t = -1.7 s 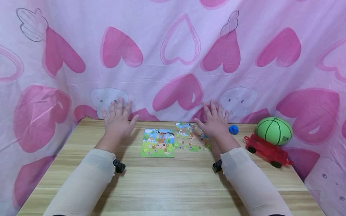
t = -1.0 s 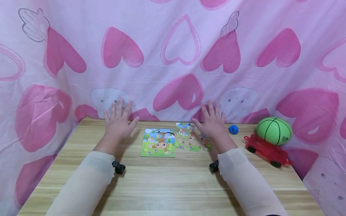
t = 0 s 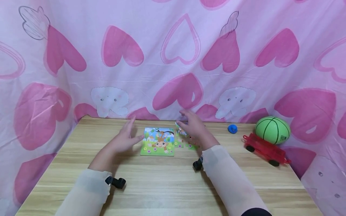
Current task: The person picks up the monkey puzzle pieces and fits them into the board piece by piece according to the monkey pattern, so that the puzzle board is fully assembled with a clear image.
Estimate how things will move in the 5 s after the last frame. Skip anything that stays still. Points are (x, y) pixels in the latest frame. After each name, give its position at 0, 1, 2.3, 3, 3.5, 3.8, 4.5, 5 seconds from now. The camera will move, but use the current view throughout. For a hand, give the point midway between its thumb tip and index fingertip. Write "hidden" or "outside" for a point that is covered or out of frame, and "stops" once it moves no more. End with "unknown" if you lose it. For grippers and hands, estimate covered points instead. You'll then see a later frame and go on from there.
sky and cloud corner puzzle piece: (179, 124) (179, 124) (180, 123) (159, 128) (149, 130) stops
left hand: (139, 125) (145, 142) unknown
right hand: (178, 116) (179, 124) (177, 123) (158, 125) (148, 130) (148, 132) (147, 135) (151, 130)

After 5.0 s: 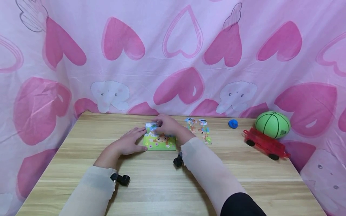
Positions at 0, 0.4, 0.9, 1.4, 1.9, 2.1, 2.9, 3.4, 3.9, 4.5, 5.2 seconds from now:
tree branch edge puzzle piece: (190, 121) (190, 121) (190, 121) (190, 120) (191, 119) (190, 119) (179, 120) (164, 123) (162, 126) stops
right hand: (152, 126) (171, 118) (190, 116) (192, 119) (192, 119) (192, 119) (179, 118) (166, 121) (160, 124) (159, 127) (157, 128)

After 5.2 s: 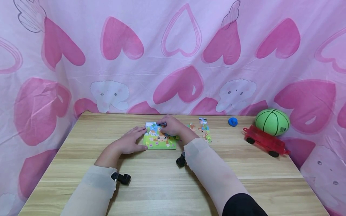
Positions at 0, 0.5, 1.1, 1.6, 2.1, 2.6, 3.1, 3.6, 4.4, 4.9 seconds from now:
branch tip corner puzzle piece: (203, 121) (203, 121) (203, 121) (203, 120) (203, 120) (203, 120) (204, 119) (200, 116) (176, 121) (169, 125)
right hand: (157, 127) (157, 127) (164, 120) (196, 115) (204, 119) (203, 121) (205, 118) (200, 115) (176, 120) (168, 123)

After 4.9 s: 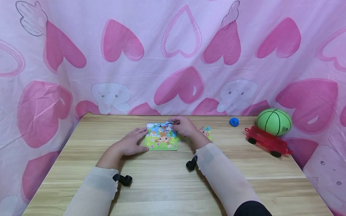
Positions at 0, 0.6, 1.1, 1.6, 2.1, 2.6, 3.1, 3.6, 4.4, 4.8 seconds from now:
right hand: (169, 124) (169, 127) (169, 129) (169, 129) (168, 130) (174, 122) (185, 125) (184, 127) (185, 127) (182, 125)

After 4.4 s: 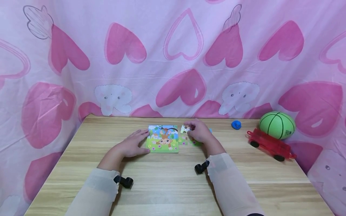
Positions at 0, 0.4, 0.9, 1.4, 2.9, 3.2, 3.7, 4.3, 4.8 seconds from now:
puzzle piece with white lettering: (185, 129) (183, 129) (164, 133) (154, 135) stops
right hand: (186, 129) (183, 127) (165, 132) (155, 133) (152, 138) (152, 138) (159, 130) (190, 125) (195, 129)

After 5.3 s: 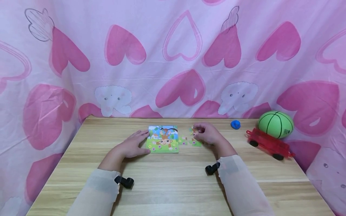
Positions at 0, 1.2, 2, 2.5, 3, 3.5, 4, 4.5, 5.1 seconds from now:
monkey face puzzle piece: (195, 131) (195, 130) (180, 133) (168, 136) (163, 137) stops
right hand: (194, 131) (196, 127) (180, 128) (166, 131) (162, 132) (161, 134) (161, 134) (161, 137) (161, 138)

